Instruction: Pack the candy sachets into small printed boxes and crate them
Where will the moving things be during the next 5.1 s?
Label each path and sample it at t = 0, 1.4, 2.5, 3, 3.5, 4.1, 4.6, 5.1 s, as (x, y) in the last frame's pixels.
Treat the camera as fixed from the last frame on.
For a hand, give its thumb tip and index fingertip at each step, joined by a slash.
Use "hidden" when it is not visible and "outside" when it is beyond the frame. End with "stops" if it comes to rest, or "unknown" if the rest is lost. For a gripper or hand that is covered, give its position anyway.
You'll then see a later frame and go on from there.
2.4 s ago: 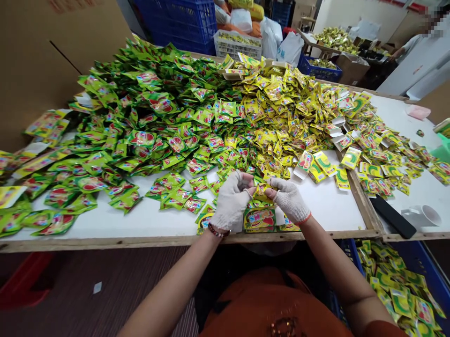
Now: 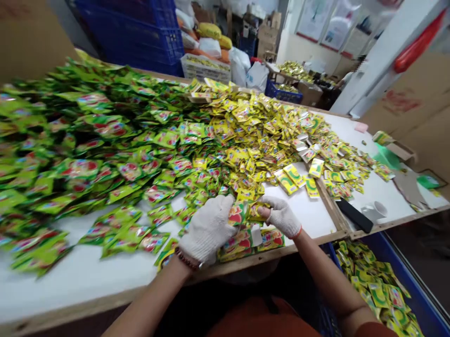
small printed candy box: (237, 215) (242, 213) (193, 258) (173, 261) stops
small printed candy box: (286, 182) (286, 182) (286, 182) (286, 182) (286, 182) (285, 180) (275, 179) (263, 196)
bunch of small candy sachets: hidden hidden (246, 193) (262, 203) (245, 210) (286, 191) (282, 194) (274, 204)
left hand: (231, 219)/(231, 207) (232, 217)/(231, 204) (206, 227)/(210, 219) (226, 206)/(225, 204) (241, 206)/(242, 204) (248, 211)/(247, 205) (261, 205)/(258, 197) unknown
right hand: (256, 210)/(255, 207) (249, 222)/(237, 215) (244, 202)/(247, 193) (261, 201)/(264, 201) (247, 209)/(250, 205) (283, 191)/(281, 187) (278, 190)/(273, 189) (278, 200)/(270, 198)

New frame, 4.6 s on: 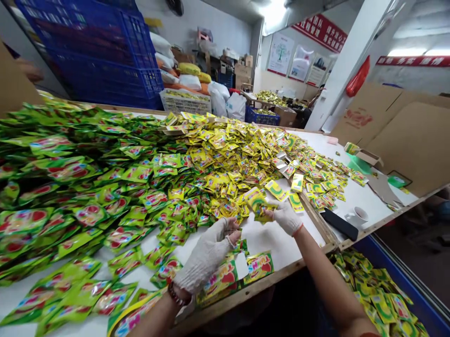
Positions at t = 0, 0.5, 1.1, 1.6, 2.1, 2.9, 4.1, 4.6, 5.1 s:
small printed candy box: (256, 200) (244, 220) (224, 255) (227, 251) (227, 252) hidden (91, 329) stops
bunch of small candy sachets: (266, 214) (256, 228) (242, 241) (244, 243) hidden hidden hidden hidden hidden
bunch of small candy sachets: hidden hidden hidden hidden hidden (254, 204) (258, 212) (254, 227) (243, 227)
right hand: (260, 211)/(257, 210) (258, 224)/(252, 222) (239, 242)/(239, 243) (243, 242)/(240, 240) (233, 256)/(228, 250) (253, 207)/(256, 205) (257, 207)/(259, 214) (251, 221)/(254, 226) (241, 226)/(244, 222)

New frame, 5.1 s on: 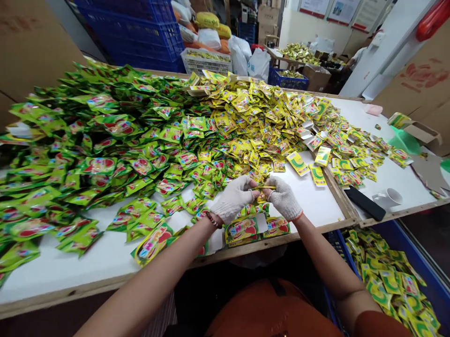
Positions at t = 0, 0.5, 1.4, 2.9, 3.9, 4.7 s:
small printed candy box: (298, 164) (297, 160) (254, 175) (252, 199) (252, 199) (247, 221)
bunch of small candy sachets: (264, 190) (270, 186) (282, 179) (262, 192) hidden hidden
left hand: (263, 192)/(256, 187) (260, 191)/(258, 189) (257, 184)/(245, 173) (250, 204)/(248, 196) (249, 207)/(247, 192) (242, 208)/(235, 193)
right hand: (262, 189)/(265, 187) (297, 164)/(298, 165) (284, 180)/(282, 179) (258, 186)/(263, 192) (256, 204)/(247, 201) (255, 203)/(262, 204)

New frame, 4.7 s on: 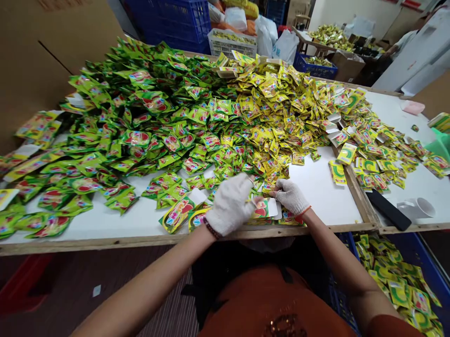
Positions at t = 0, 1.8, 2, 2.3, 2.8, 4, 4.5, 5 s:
small printed candy box: (337, 173) (338, 167) (337, 170) (319, 165) (282, 177) (277, 191) (249, 199) (228, 204)
bunch of small candy sachets: hidden (324, 173) (330, 178) (321, 176) (292, 187) hidden hidden hidden
left hand: (259, 195)/(253, 179) (269, 181)/(265, 178) (271, 182)/(269, 180) (287, 183)/(286, 179) (284, 192)/(274, 182) (271, 197)/(271, 180) (248, 208)/(246, 193) (241, 175)/(238, 178)
right hand: (270, 192)/(277, 194) (323, 175)/(322, 172) (332, 177)/(333, 173) (320, 178)/(316, 172) (298, 191)/(294, 192) (286, 189)/(286, 196) (275, 179)/(272, 181) (270, 171)/(272, 166)

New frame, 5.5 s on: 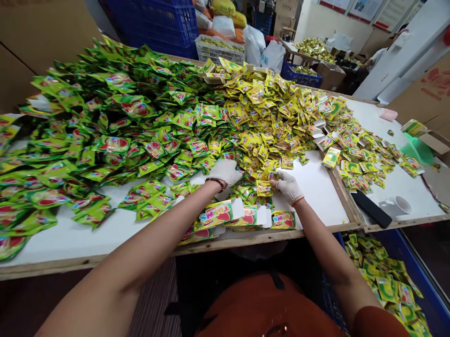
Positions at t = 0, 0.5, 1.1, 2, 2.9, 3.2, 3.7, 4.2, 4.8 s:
small printed candy box: (331, 157) (331, 157) (331, 157) (331, 155) (252, 189) (258, 196) (262, 196) (260, 192) (267, 191)
bunch of small candy sachets: (266, 185) (267, 176) (260, 182) (327, 166) (277, 185) (268, 194) hidden hidden hidden
left hand: (242, 174)/(237, 172) (244, 170)/(234, 172) (258, 178)/(251, 176) (274, 187)/(268, 186) (260, 195)/(250, 184) (256, 201)/(256, 188) (260, 201)/(257, 189) (259, 197)/(256, 183) (267, 189)/(257, 176)
right hand: (270, 180)/(272, 180) (270, 172)/(268, 175) (268, 180)/(271, 184) (330, 150)/(330, 151) (280, 181)/(280, 179) (271, 193)/(276, 197) (270, 192)/(269, 193) (267, 197)/(263, 196) (275, 188)/(280, 179)

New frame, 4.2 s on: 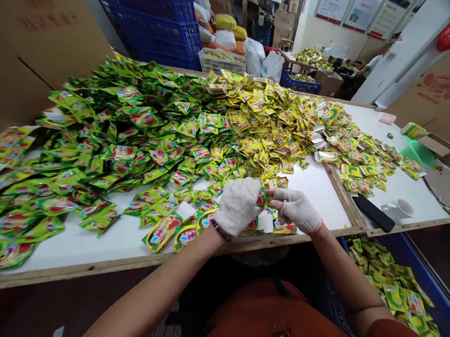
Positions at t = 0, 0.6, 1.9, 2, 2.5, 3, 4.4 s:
small printed candy box: (206, 221) (206, 221) (206, 221) (206, 221) (206, 221) (226, 217) (264, 236)
small printed candy box: (261, 197) (269, 193) (296, 215) (294, 215) (297, 220) hidden hidden
left hand: (259, 201)/(257, 187) (267, 193)/(258, 180) (296, 235)/(293, 231) (298, 236)/(293, 234) (313, 241)/(299, 240) (235, 223)/(239, 204) (278, 259)/(272, 252)
right hand: (267, 201)/(263, 200) (275, 192)/(279, 183) (296, 211)/(288, 209) (297, 218)/(286, 213) (297, 225)/(289, 218) (357, 211)/(340, 205) (270, 226)/(261, 213)

